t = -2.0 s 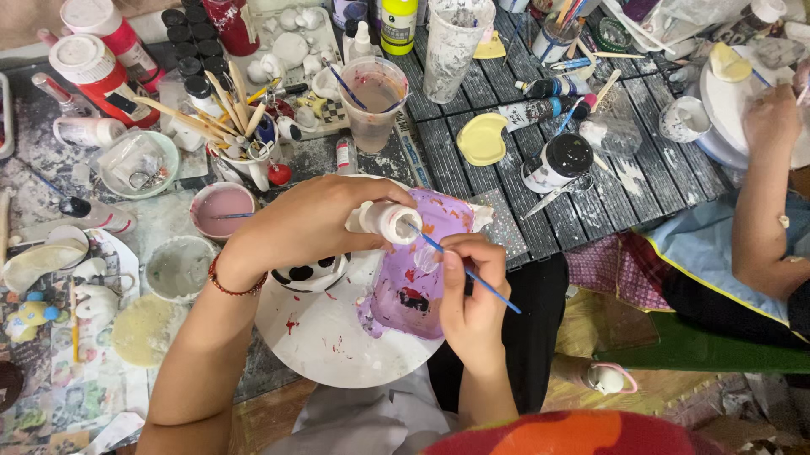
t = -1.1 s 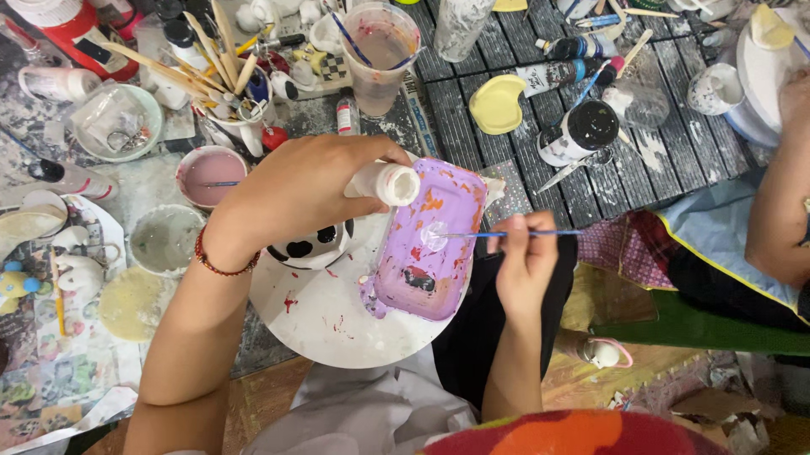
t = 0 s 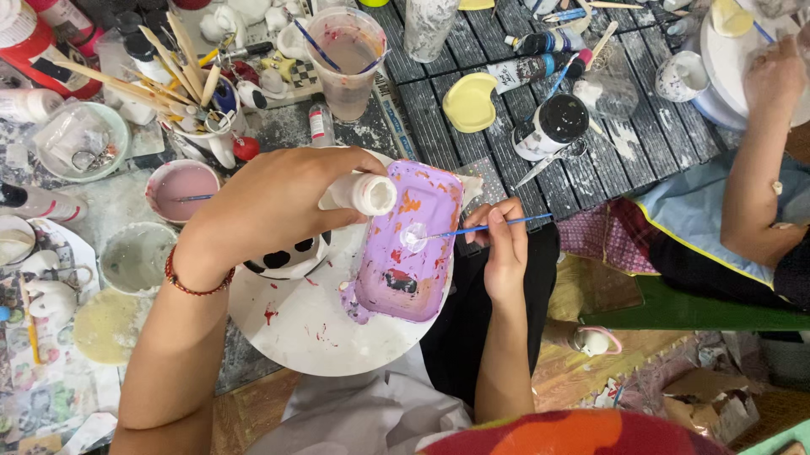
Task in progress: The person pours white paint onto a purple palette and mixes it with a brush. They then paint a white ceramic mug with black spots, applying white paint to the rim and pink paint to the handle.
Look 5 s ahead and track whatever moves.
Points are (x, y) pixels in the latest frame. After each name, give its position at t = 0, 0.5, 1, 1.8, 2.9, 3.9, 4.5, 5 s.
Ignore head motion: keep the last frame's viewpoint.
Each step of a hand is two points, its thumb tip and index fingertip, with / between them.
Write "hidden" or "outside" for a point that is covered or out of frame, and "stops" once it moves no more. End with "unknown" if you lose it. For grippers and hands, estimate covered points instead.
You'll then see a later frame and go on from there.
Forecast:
small white paint bottle: (362, 193) (360, 192) (360, 192) (361, 194) (304, 104) (379, 184) stops
thin blue paintbrush: (486, 227) (486, 229) (486, 229) (485, 223) (371, 49) (489, 236) (488, 245) (485, 249)
left hand: (364, 218)/(379, 174) (362, 218)/(376, 176) (361, 217)/(375, 175) (364, 218)/(381, 176) (321, 126)/(300, 82) (385, 210)/(393, 166) stops
right hand: (497, 212)/(490, 222) (496, 215)/(489, 225) (499, 214)/(490, 223) (499, 205)/(492, 219) (362, 40)/(383, 42) (501, 226)/(497, 233) (495, 237)/(492, 241) (495, 242)/(492, 246)

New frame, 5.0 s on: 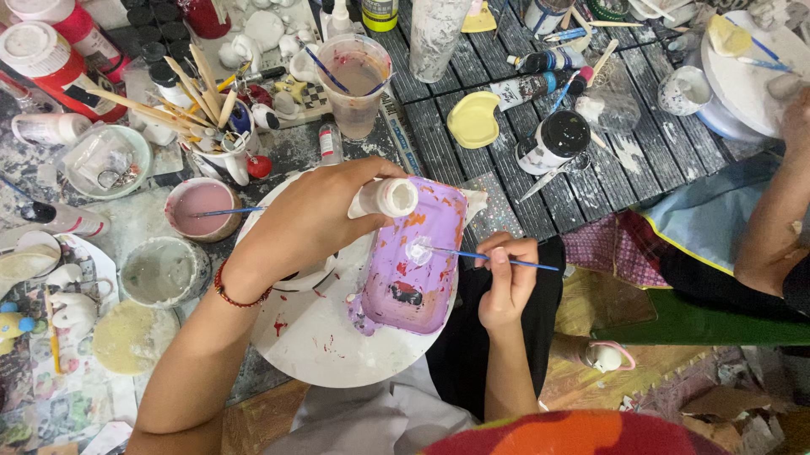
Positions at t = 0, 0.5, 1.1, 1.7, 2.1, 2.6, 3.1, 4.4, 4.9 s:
small white paint bottle: (386, 197) (385, 197) (385, 197) (386, 197) (385, 197) (385, 197) (389, 200) (404, 217) (399, 210)
thin blue paintbrush: (491, 258) (493, 261) (491, 259) (495, 248) (491, 245) (489, 247) (491, 251) (466, 272) (513, 265)
left hand: (391, 224)/(399, 179) (389, 220)/(399, 176) (387, 219)/(398, 178) (389, 220)/(398, 179) (389, 218)/(398, 179) (387, 219)/(398, 179) (390, 226)/(400, 182) (391, 241)/(422, 204) (389, 230)/(410, 195)
right hand: (501, 251)/(498, 255) (496, 254)/(496, 259) (499, 252)/(497, 255) (511, 238)/(507, 247) (508, 234)/(504, 244) (509, 239)/(502, 239) (506, 245)/(503, 243) (448, 263)/(464, 262) (525, 267)/(533, 265)

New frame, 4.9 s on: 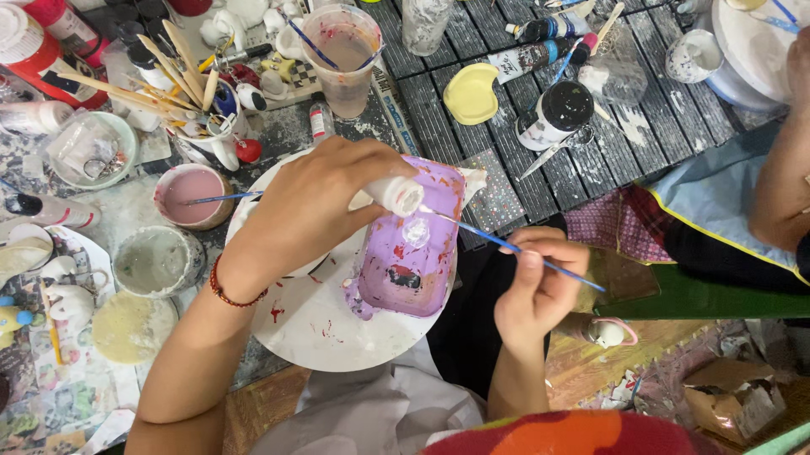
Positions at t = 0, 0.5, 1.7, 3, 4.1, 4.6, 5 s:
thin blue paintbrush: (514, 249) (479, 255) (474, 276) (475, 277) (479, 275) (479, 277) (476, 284)
right hand: (527, 250)/(534, 248) (487, 252)/(489, 253) (471, 265)/(477, 267) stops

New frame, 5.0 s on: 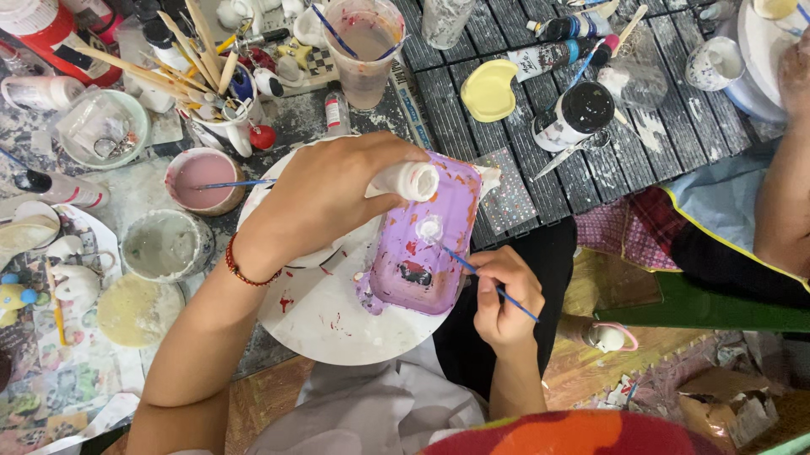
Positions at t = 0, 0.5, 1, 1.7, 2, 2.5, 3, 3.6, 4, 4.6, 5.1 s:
small white paint bottle: (406, 179) (404, 173) (354, 156) (347, 123) (372, 143) (382, 156) stops
thin blue paintbrush: (487, 281) (492, 275) (495, 87) (451, 42) (537, 188) (497, 260) (489, 269) (491, 273) (490, 271) (492, 281) (489, 285)
left hand: (405, 200)/(424, 161) (401, 197)/(416, 155) (357, 187)/(352, 129) (362, 150)/(343, 93) (377, 174)/(372, 125) (390, 183)/(391, 138) stops
right hand: (486, 267)/(488, 266) (494, 268)/(498, 266) (517, 81)/(521, 95) (460, 36)/(468, 44) (566, 180)/(560, 187) (508, 258)/(513, 254) (502, 270)/(508, 267) (504, 272)/(508, 267) (502, 274)/(507, 270) (503, 280)/(507, 277) (497, 284)/(501, 280)

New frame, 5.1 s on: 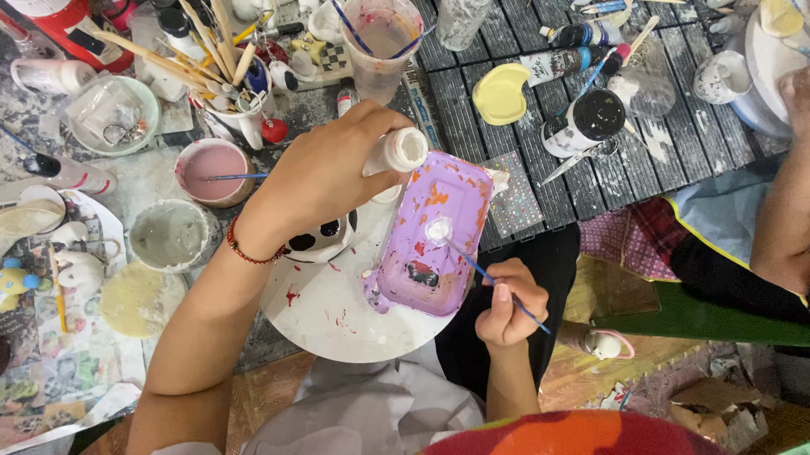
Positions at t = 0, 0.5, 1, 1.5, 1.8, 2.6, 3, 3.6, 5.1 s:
small white paint bottle: (397, 152) (398, 152) (396, 157) (388, 169) (390, 175) (397, 163) (418, 190) (433, 183) (433, 168)
thin blue paintbrush: (496, 284) (489, 277) (495, 274) (510, 262) (515, 256) (506, 241) (520, 244) (520, 244) (459, 283)
white bottle cap: (387, 193) (387, 193) hidden hidden hidden (426, 167) (463, 184) (526, 192) (455, 159)
left hand: (403, 181)/(404, 133) (401, 182)/(407, 134) (403, 185)/(391, 129) (395, 200)/(380, 157) (381, 210)/(378, 157) (420, 184)/(415, 147) (442, 212)/(443, 172) (461, 224)/(442, 166) (438, 204)/(442, 155)
right hand: (502, 283)/(506, 280) (497, 280)/(501, 275) (503, 280)/(508, 274) (523, 259)/(527, 263) (537, 250)/(535, 255) (539, 240)/(528, 234) (589, 267)/(611, 257) (528, 211)/(549, 167) (458, 294)/(470, 292)

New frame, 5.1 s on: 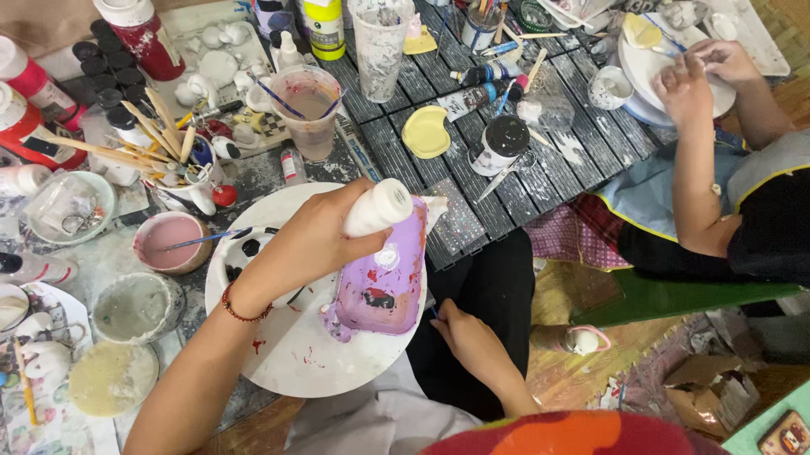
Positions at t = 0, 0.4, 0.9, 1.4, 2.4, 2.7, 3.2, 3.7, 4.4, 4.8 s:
small white paint bottle: (376, 210) (373, 208) (389, 208) (408, 172) stops
thin blue paintbrush: (434, 312) (444, 294) (477, 249) (466, 127) (408, 138) (410, 174) (461, 203) (477, 210) (455, 226) (470, 255)
white bottle cap: (394, 200) (389, 198) (403, 200) (422, 164) (408, 161) stops
purple palette tray: (383, 268) (383, 268) (383, 268) (383, 268) (383, 268) (383, 268) (383, 268) (363, 255) (367, 238) (376, 250)
left hand: (386, 239)/(383, 199) (384, 237)/(380, 199) (388, 243)/(391, 196) (379, 232)/(364, 151) (354, 223)/(362, 185) (346, 229)/(357, 199) (333, 228)/(333, 187) (322, 213)/(316, 179) (315, 222)/(309, 197) (366, 280)/(367, 221)
right hand: (435, 322)/(445, 318) (450, 317)/(457, 317) (470, 266)/(459, 271) (413, 181)/(449, 168) (431, 164)/(421, 152) (421, 195)/(409, 187) (442, 203)/(428, 199) (449, 207)/(437, 203) (441, 220)/(449, 224) (454, 248)/(463, 249)

